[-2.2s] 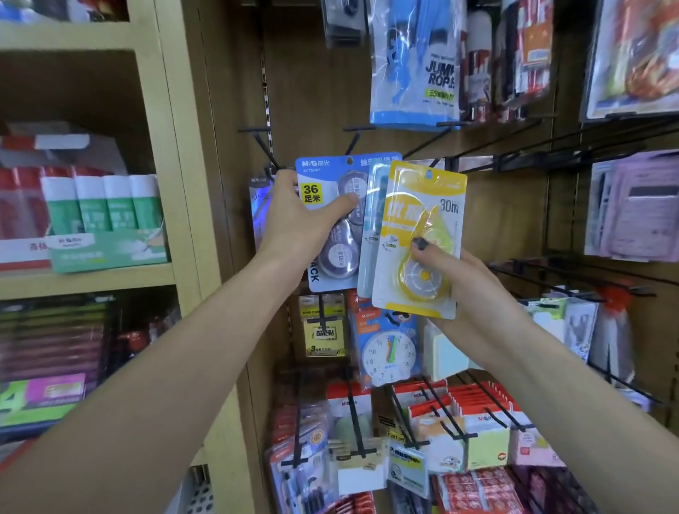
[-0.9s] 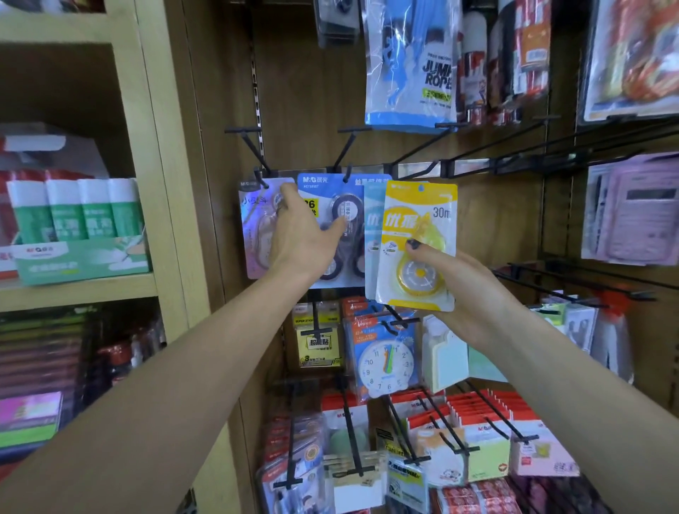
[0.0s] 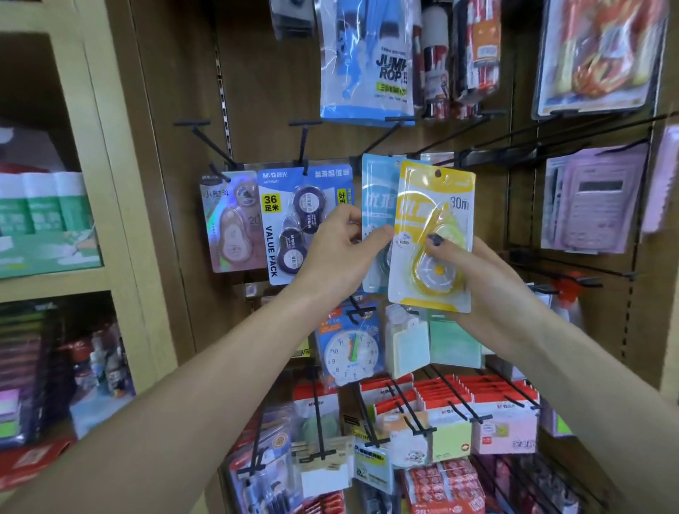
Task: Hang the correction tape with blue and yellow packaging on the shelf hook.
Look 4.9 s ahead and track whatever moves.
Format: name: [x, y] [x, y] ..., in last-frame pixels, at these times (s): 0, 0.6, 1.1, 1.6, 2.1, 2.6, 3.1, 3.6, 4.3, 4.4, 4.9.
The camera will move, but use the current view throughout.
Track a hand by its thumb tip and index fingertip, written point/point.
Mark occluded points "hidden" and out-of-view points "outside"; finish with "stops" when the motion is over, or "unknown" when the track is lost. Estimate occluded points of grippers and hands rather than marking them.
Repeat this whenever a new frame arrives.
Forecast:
light blue correction tape pack: [382, 217] [388, 207] [388, 212] [375, 201] [372, 203] hidden hidden hidden hidden hidden hidden
yellow correction tape pack: [432, 235] [444, 231] [443, 235] [416, 225] [417, 219] [401, 224] [396, 214] [378, 211] [370, 213] stops
left hand: [388, 224]/[377, 225] [382, 212]/[379, 216] [382, 214]/[379, 219] [399, 204]/[375, 210] [392, 212]/[383, 228] [389, 217]/[384, 203] [386, 200]/[380, 192] [386, 212]/[378, 226] [388, 249]/[390, 253] [382, 267]/[389, 268] outside
right hand: [429, 239]/[418, 222] [441, 236]/[430, 216] [441, 236]/[432, 218] [406, 222]/[402, 215] [403, 218]/[406, 216] [416, 248]/[410, 235] [411, 235]/[404, 227] [383, 222]/[382, 222] [400, 234]/[411, 225] [419, 245]/[426, 228] outside

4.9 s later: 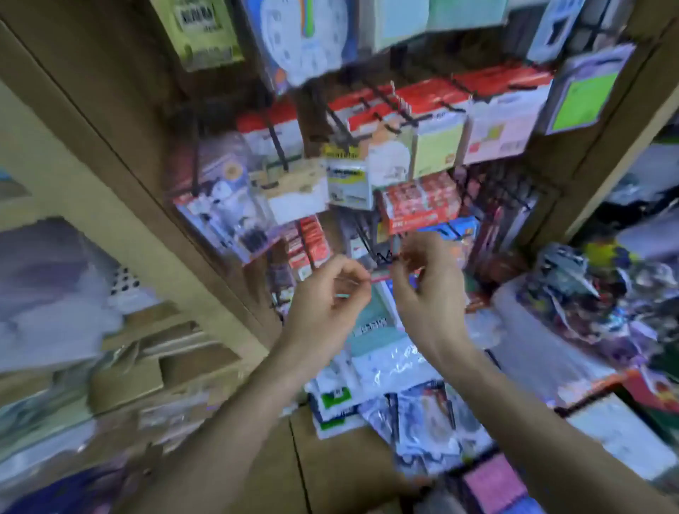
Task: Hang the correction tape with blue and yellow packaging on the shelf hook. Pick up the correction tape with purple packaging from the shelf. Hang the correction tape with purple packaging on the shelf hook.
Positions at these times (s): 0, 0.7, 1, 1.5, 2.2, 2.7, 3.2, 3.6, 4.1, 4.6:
purple correction tape pack: hidden [377, 419] [377, 419] [383, 427] [376, 441] [382, 444] [405, 328] [457, 61] outside outside
purple correction tape pack: hidden [409, 423] [409, 423] [400, 422] [387, 415] [375, 410] [381, 265] outside hidden hidden
purple correction tape pack: hidden [393, 417] [393, 417] hidden hidden hidden [381, 250] outside hidden hidden
left hand: [364, 289]/[369, 289] [376, 453]/[362, 443] [398, 431]/[368, 429] [399, 436]/[386, 430] [387, 450]/[379, 438] [393, 455]/[389, 440] [397, 295]/[385, 286] outside unknown
right hand: [399, 264]/[399, 252] [402, 466]/[414, 475] [408, 439]/[421, 438] [395, 460]/[401, 438] [382, 457]/[387, 445] [386, 460]/[391, 443] [411, 365]/[419, 311] [477, 133]/[481, 13] outside outside

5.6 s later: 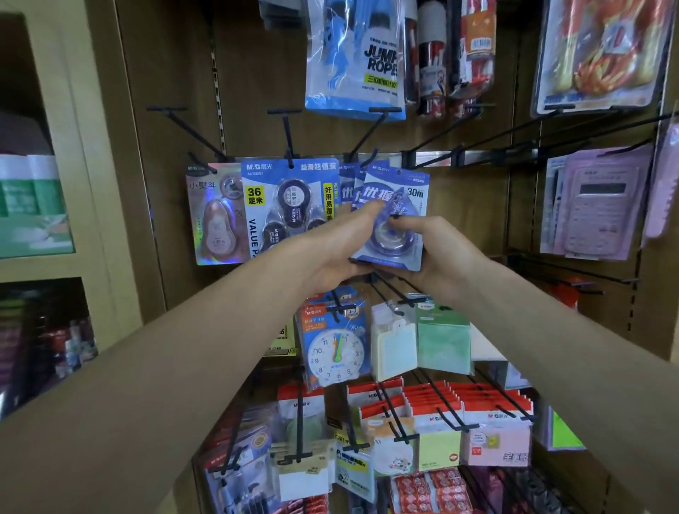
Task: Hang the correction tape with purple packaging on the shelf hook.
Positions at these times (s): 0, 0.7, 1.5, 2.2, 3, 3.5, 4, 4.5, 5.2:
purple correction tape pack: [392, 217] [402, 238] [406, 229] [403, 227] [391, 216] [403, 232] [396, 211] [378, 212] [352, 212]
purple correction tape pack: [362, 182] [368, 172] [376, 160] [372, 156] [351, 192] [360, 193] hidden hidden hidden
left hand: [389, 204]/[373, 206] [395, 215]/[373, 226] [375, 213]/[355, 195] [373, 210]/[350, 194] [389, 213]/[351, 202] [390, 238]/[374, 235] [384, 223]/[362, 214] [375, 221]/[349, 208] [358, 271]/[352, 252]
right hand: [386, 227]/[373, 220] [400, 251]/[378, 245] [401, 245]/[395, 216] [401, 246]/[387, 218] [389, 222]/[376, 220] [399, 237]/[390, 226] [399, 230]/[394, 199] [377, 219]/[379, 211] [371, 228]/[399, 228]

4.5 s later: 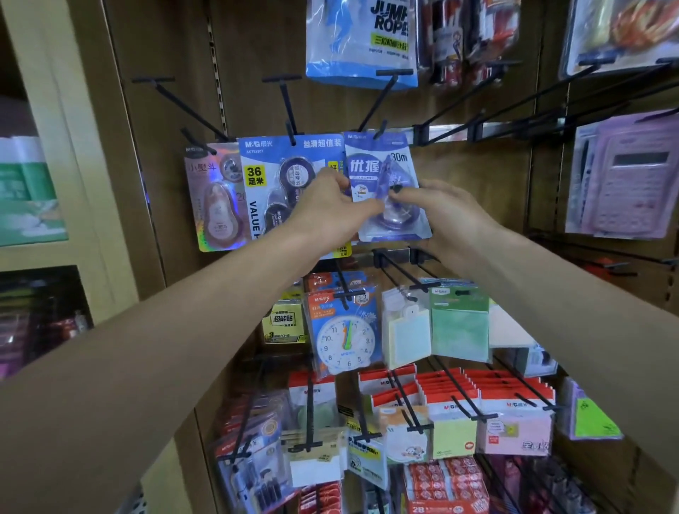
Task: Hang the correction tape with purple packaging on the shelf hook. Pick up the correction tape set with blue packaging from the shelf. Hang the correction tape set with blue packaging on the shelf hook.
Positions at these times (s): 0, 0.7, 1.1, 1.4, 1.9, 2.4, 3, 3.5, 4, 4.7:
purple correction tape pack: [387, 187] [367, 175] stops
blue correction tape value pack: hidden hidden hidden outside outside outside outside outside outside [341, 295]
blue correction tape value pack: hidden hidden hidden outside outside outside hidden hidden [354, 513] [304, 188]
left hand: [385, 201]/[356, 187] [367, 255]/[360, 235] [383, 373]/[386, 367] outside outside outside outside outside outside [315, 302]/[277, 215]
right hand: [388, 199]/[389, 191] [381, 209]/[411, 209] [450, 275]/[458, 261] outside outside outside outside outside outside [375, 328]/[366, 272]

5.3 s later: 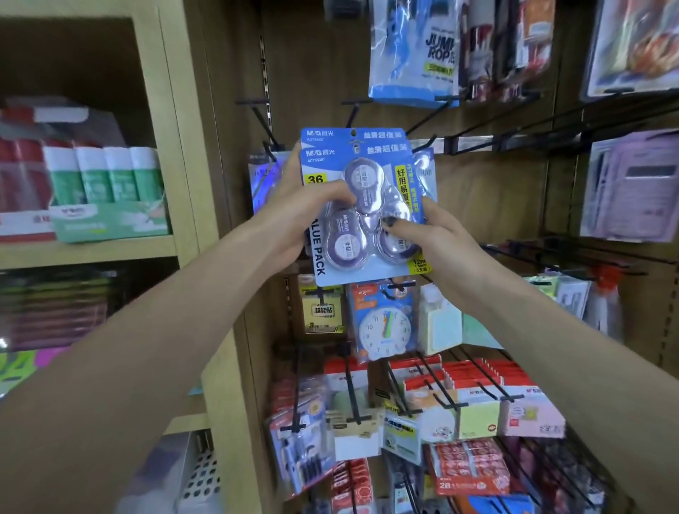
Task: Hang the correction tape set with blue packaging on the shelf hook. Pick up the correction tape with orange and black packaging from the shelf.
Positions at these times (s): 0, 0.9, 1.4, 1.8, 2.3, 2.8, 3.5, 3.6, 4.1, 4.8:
blue correction tape value pack: [365, 212] [360, 216] [365, 208] [358, 201] [355, 203] [343, 202] hidden hidden hidden hidden
blue correction tape value pack: [350, 140] [343, 156] hidden hidden hidden hidden hidden hidden hidden hidden
left hand: [350, 206]/[342, 154] [345, 201]/[310, 193] [356, 201]/[313, 190] [344, 180]/[306, 173] [340, 197]/[308, 191] [321, 252]/[299, 223] outside outside outside outside
right hand: [384, 226]/[379, 205] [371, 226]/[369, 207] [382, 220]/[383, 192] [369, 204]/[370, 186] [368, 213]/[378, 199] [394, 244]/[417, 222] outside outside outside outside

